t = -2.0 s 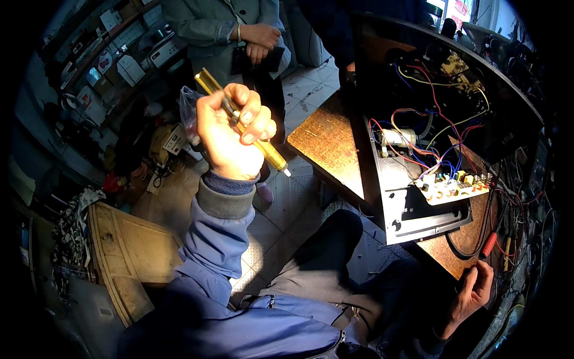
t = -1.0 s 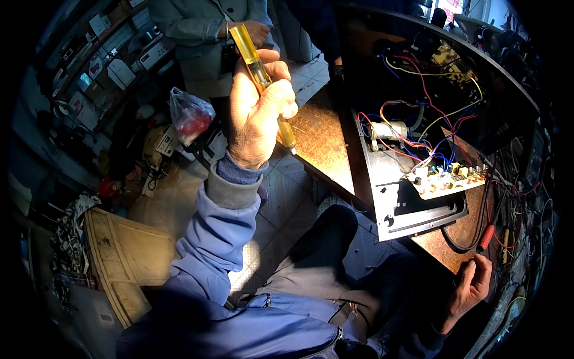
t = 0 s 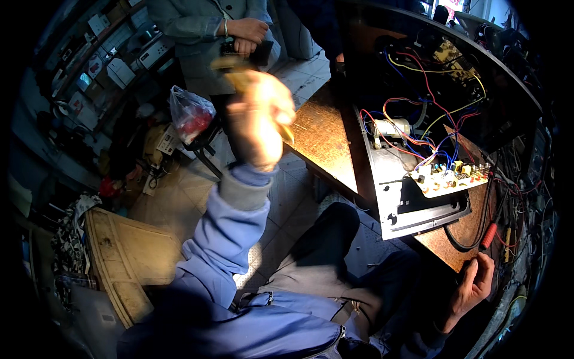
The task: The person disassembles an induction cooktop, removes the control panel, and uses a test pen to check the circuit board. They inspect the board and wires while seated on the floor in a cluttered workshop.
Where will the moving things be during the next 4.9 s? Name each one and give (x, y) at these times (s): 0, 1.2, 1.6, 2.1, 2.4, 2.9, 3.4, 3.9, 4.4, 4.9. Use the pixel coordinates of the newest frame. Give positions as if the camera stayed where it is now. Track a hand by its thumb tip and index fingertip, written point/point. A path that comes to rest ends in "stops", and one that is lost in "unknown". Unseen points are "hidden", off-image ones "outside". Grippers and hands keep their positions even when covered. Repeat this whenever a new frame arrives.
yellow desoldering pump: (258, 101) (237, 131) (255, 76) (301, 85) (271, 87) (250, 101) (255, 90) (377, 103) (488, 268) (514, 161)
left hand: (265, 80)/(269, 100) (273, 127)/(273, 117) (283, 99)/(280, 108) (308, 112)/(308, 118) (300, 114)/(304, 120) (294, 120)/(301, 116) (289, 119)/(297, 120) (346, 163)/(339, 170) (407, 281)/(418, 229) (404, 180)/(409, 165)
right hand: (477, 261)/(477, 256) (477, 262)/(478, 255) (476, 262)/(477, 256) (475, 263)/(476, 256) (470, 262)/(474, 256) (469, 262)/(472, 257) (468, 262)/(472, 257) (474, 260)/(475, 256) (503, 271)/(492, 261) (520, 156)/(514, 168)

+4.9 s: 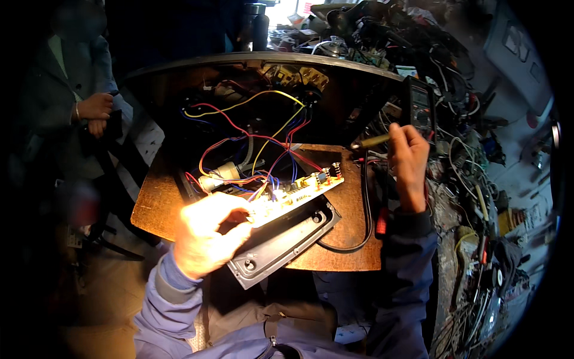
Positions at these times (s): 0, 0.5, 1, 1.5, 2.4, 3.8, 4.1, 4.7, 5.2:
green and white circuit board: (291, 197) (275, 165) (278, 164) (276, 164) (274, 162) stops
left hand: (249, 223)/(247, 208) (231, 160)/(229, 161) (231, 163)/(227, 158) (222, 160)/(220, 144) (225, 158)/(226, 132) (241, 190)/(222, 129) stops
right hand: (392, 129)/(389, 143) (330, 172)/(325, 168) (332, 167)/(330, 165) (332, 169)/(330, 168) (317, 189)/(327, 137) stops

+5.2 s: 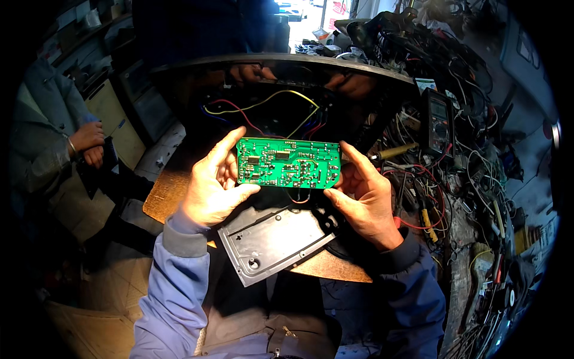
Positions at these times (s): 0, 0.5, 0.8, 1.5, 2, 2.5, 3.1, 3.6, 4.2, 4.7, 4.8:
green and white circuit board: (289, 163) (289, 164) (288, 164) (288, 163) (288, 162) (285, 179) (282, 206) (283, 203) (296, 204) (302, 208) (299, 210)
left hand: (255, 191)/(239, 132) (255, 192)/(239, 132) (254, 192)/(239, 132) (254, 192)/(238, 131) (256, 189)/(238, 129) (251, 202)/(245, 152) (260, 207)/(248, 192) (258, 200)/(243, 192) (255, 210)/(250, 203) (254, 218)/(252, 211) (249, 220)/(248, 213)
right hand: (329, 192)/(342, 143) (328, 192)/(341, 143) (328, 192)/(341, 143) (327, 192)/(339, 143) (331, 186)/(340, 152) (336, 189)/(340, 181) (342, 197)/(346, 192) (343, 196)/(346, 189) (350, 197)/(355, 194) (348, 194)/(353, 184) (348, 196)/(351, 184)

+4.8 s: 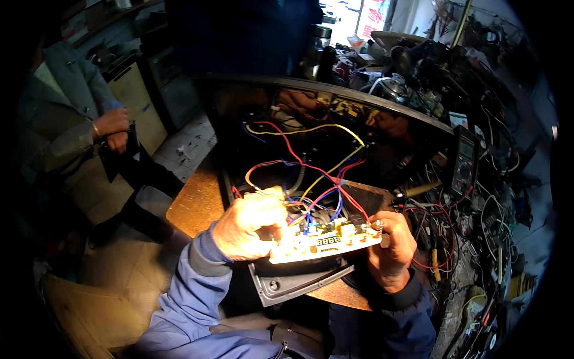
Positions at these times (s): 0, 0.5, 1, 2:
green and white circuit board: (326, 241) (321, 242) (317, 204) (319, 189)
left hand: (276, 242)/(278, 238) (283, 243)/(279, 232) (281, 211)/(280, 191) (276, 185)/(268, 196)
right hand: (372, 232)/(378, 225) (372, 229)/(378, 230) (364, 224)/(365, 212) (369, 205)/(360, 196)

